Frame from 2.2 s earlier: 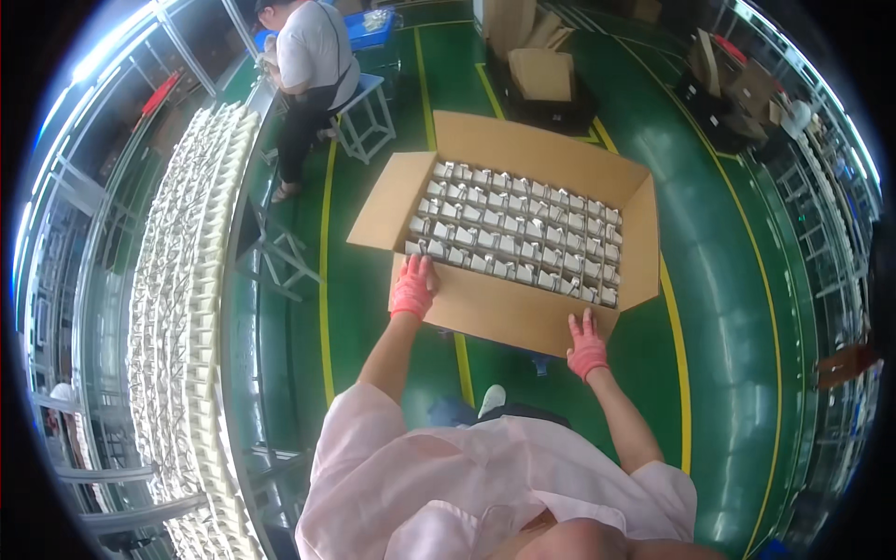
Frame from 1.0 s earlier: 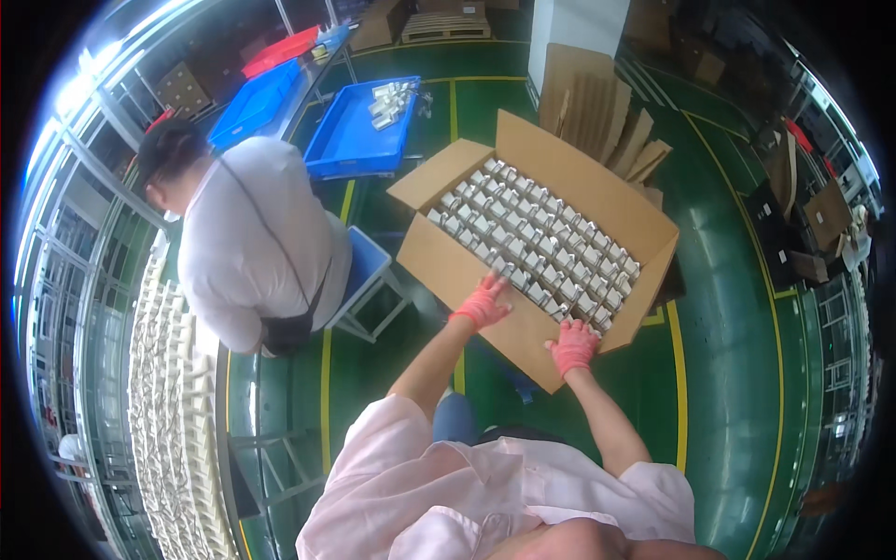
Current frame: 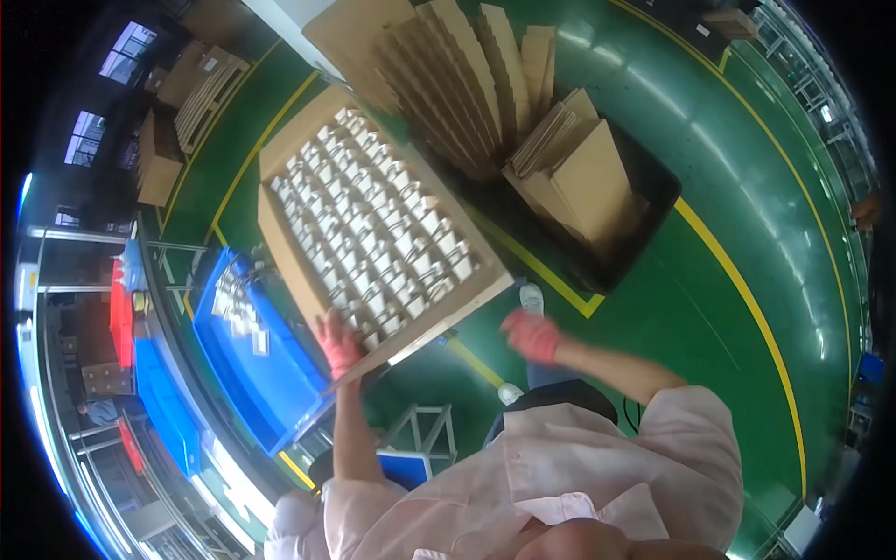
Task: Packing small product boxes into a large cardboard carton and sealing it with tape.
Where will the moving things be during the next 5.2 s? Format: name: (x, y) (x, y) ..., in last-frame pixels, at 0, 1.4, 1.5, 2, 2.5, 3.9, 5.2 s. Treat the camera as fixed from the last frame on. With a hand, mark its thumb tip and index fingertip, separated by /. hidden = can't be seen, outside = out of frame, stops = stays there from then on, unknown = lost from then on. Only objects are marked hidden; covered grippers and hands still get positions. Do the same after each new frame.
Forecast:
large cardboard carton: (375, 231) (299, 181) (291, 185) (298, 194) (291, 193) (303, 148) (291, 157)
flat cardboard sheet: (595, 182) (567, 132) (519, 75) (288, 90) (288, 126) (289, 114) (231, 112)
blue trolley with white top board: (420, 344) (378, 249) (374, 254) (384, 262) (370, 262) hidden hidden
left hand: (347, 328)/(323, 315) (291, 277)/(273, 267) (300, 274)/(283, 262) (318, 266)/(302, 253) (316, 253)/(303, 238) (273, 183)/(285, 161) (227, 70)/(234, 64)
right hand: (510, 335)/(505, 330) (549, 146)/(562, 136) (511, 130)/(526, 114) (362, 135)/(356, 118) (365, 127)/(363, 113) (166, 354)/(186, 352) (340, 184)/(360, 175)

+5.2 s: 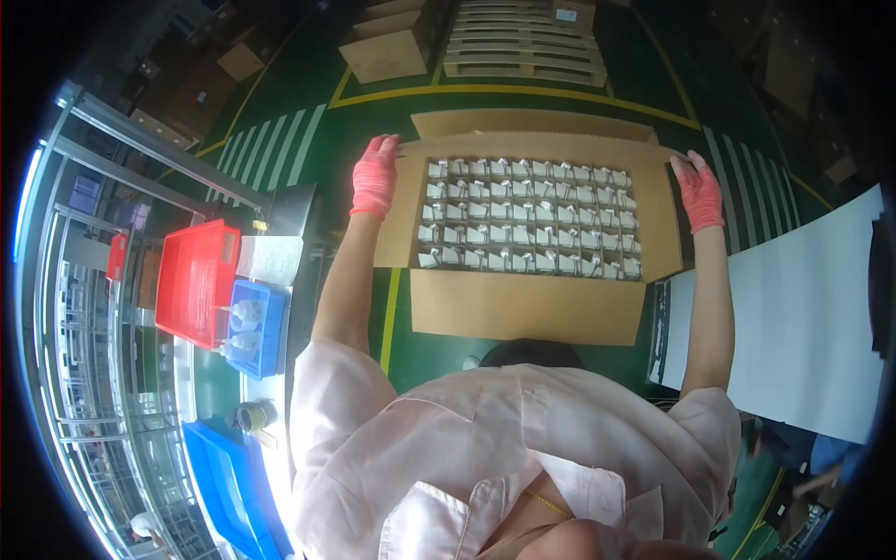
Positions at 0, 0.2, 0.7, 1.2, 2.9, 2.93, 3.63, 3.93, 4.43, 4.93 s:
large cardboard carton: (529, 227) (529, 227) (529, 227) (529, 227) (514, 234) (516, 234) (531, 246) (529, 248) (469, 247) (476, 259)
flat cardboard sheet: (535, 146) (547, 143) (553, 140) (542, 149) (431, 231) stops
left hand: (394, 146)/(396, 140) (403, 130)/(401, 128) (396, 126)/(397, 126) (384, 154)/(397, 141) (431, 274)/(420, 248) (435, 273)/(425, 247) (452, 320)/(468, 305) (445, 341)/(453, 315) (397, 314)/(391, 307) (396, 298)/(371, 309)
right hand: (691, 156)/(686, 150) (680, 159)/(677, 157) (680, 169)/(678, 165) (689, 216)/(683, 215) (618, 273)/(617, 236) (619, 273)/(619, 236) (636, 264)/(647, 227) (639, 278)/(661, 244) (511, 232)/(497, 211) (458, 177)/(431, 142)

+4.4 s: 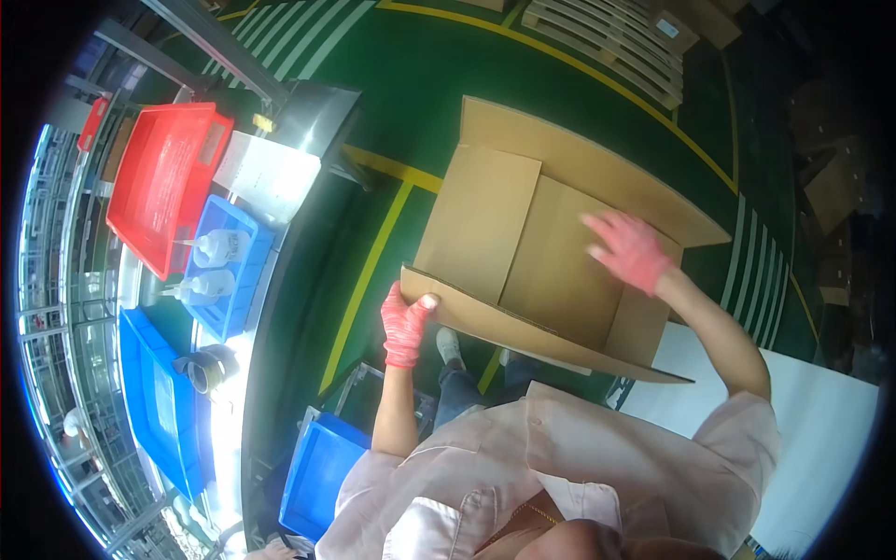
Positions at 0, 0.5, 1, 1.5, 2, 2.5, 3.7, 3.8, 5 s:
large cardboard carton: (553, 252) (539, 257) (530, 292) (511, 278) (564, 270) (533, 294) (499, 289) (486, 301) (477, 296)
black tape dispenser with tape roll: (207, 368) (207, 368) (207, 368) (207, 368) (207, 368) (207, 368) (207, 368) (207, 368) (244, 397)
left hand: (434, 297)/(419, 276) (424, 264)/(385, 263) (437, 283)/(403, 264) (442, 245)/(413, 221) (477, 258)/(447, 240) (460, 299)/(424, 290) (422, 303)/(376, 293) (415, 304)/(369, 296) (454, 257)/(431, 242)
right hand: (596, 251)/(589, 218) (571, 162)/(565, 108) (563, 268)/(562, 232) (540, 274)/(529, 246) (693, 264)/(704, 271) (683, 243)/(691, 229) (462, 197)/(465, 198) (454, 221)/(445, 200) (254, 386)/(242, 370)

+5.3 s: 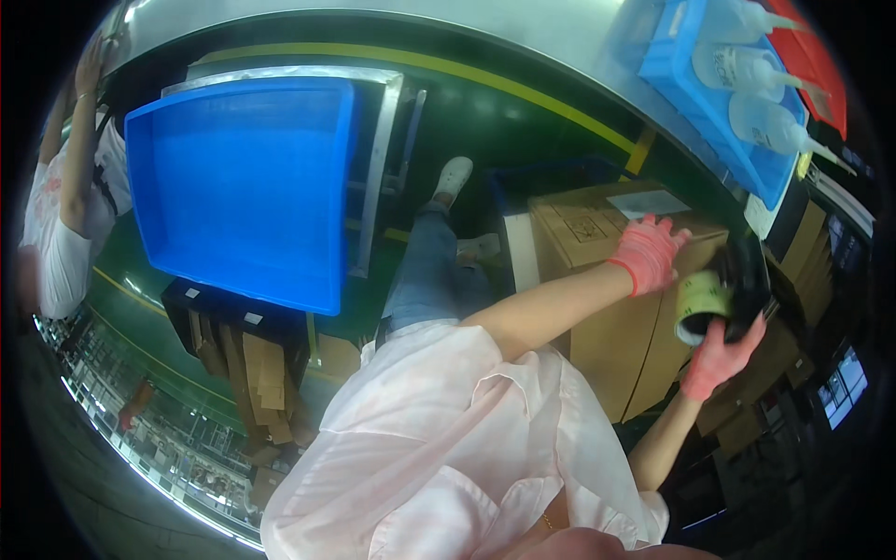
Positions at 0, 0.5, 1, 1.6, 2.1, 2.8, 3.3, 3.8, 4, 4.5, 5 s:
black tape dispenser with tape roll: (722, 291) (681, 316) (662, 294) (661, 296) (661, 269) (667, 274) (670, 294) (626, 388) (630, 383) (608, 405) (615, 373)
left hand: (674, 275)/(685, 232) (661, 244)/(673, 206) (646, 224)/(659, 194) (660, 255)/(646, 248) (621, 183)/(604, 169) (604, 231)/(601, 211) (613, 202)/(617, 174) (624, 159)/(617, 127) (649, 185)/(655, 155) (654, 322)/(680, 309) (609, 377)/(610, 370)
right hand: (721, 322)/(756, 298) (654, 327)/(694, 317) (639, 309)/(677, 301) (638, 317)/(671, 304) (640, 307)/(666, 275) (644, 305)/(674, 279) (645, 314)/(672, 294) (608, 409)/(624, 391) (610, 400)/(629, 380) (593, 419)/(609, 403) (598, 382)/(608, 367)

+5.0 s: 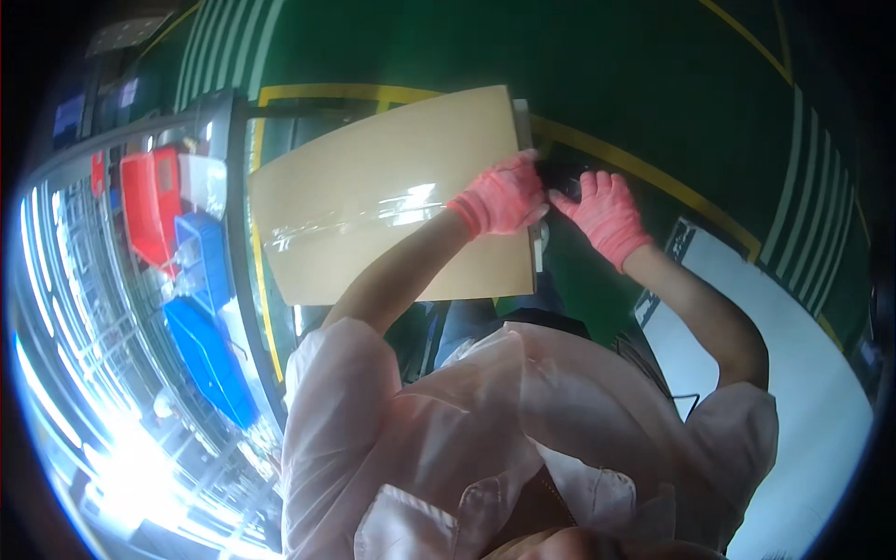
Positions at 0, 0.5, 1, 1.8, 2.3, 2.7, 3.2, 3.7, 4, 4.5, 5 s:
large cardboard carton: (399, 207) (398, 227) (422, 209) (447, 168) (400, 195) (368, 154) stops
black tape dispenser with tape roll: (566, 179) (658, 218) (612, 202) (620, 68) (514, 127) (375, 257) (353, 291) (375, 266) (377, 252) (387, 244) (457, 270)
left hand: (542, 208)/(535, 203) (520, 219)/(517, 209) (334, 269)/(331, 267) (403, 299)/(389, 293) (389, 251)/(369, 226) (331, 264)/(353, 256) (301, 272)/(330, 267) (303, 192)/(311, 192) (338, 188)/(342, 189) (336, 187)/(336, 178) (324, 183)/(320, 174)
right hand: (584, 205)/(559, 187) (662, 243)/(670, 201) (616, 228)/(623, 209) (638, 81)/(628, 75) (529, 141)/(545, 104) (398, 275)/(376, 241) (384, 309)/(337, 303) (401, 296)/(363, 273) (404, 282)/(368, 257) (419, 283)/(383, 256) (482, 306)/(450, 274)

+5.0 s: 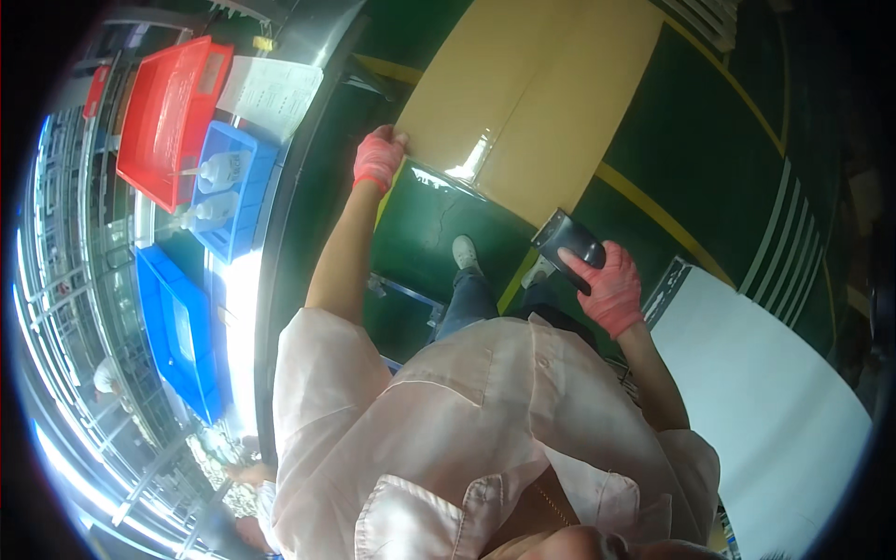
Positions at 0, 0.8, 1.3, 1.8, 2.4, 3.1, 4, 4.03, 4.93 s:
large cardboard carton: (529, 91) (529, 91) (529, 91) (497, 94) (494, 92) (502, 65) stops
black tape dispenser with tape roll: (568, 248) (564, 253) (603, 260) (681, 268) (685, 125) (662, 47) (603, 3) (601, 1) (671, 96)
left hand: (409, 134)/(396, 126) (548, 202)/(527, 156) (496, 215)/(488, 168) (433, 205)/(431, 172) (460, 215)/(438, 192) outside outside outside (610, 50)/(599, 23)
right hand: (585, 286)/(566, 250) (579, 285)/(560, 255) (619, 282)/(605, 250) (694, 283)/(690, 236) (708, 149)/(695, 94) (677, 87)/(663, 41) (622, 35)/outside (623, 35)/outside (683, 129)/(675, 92)

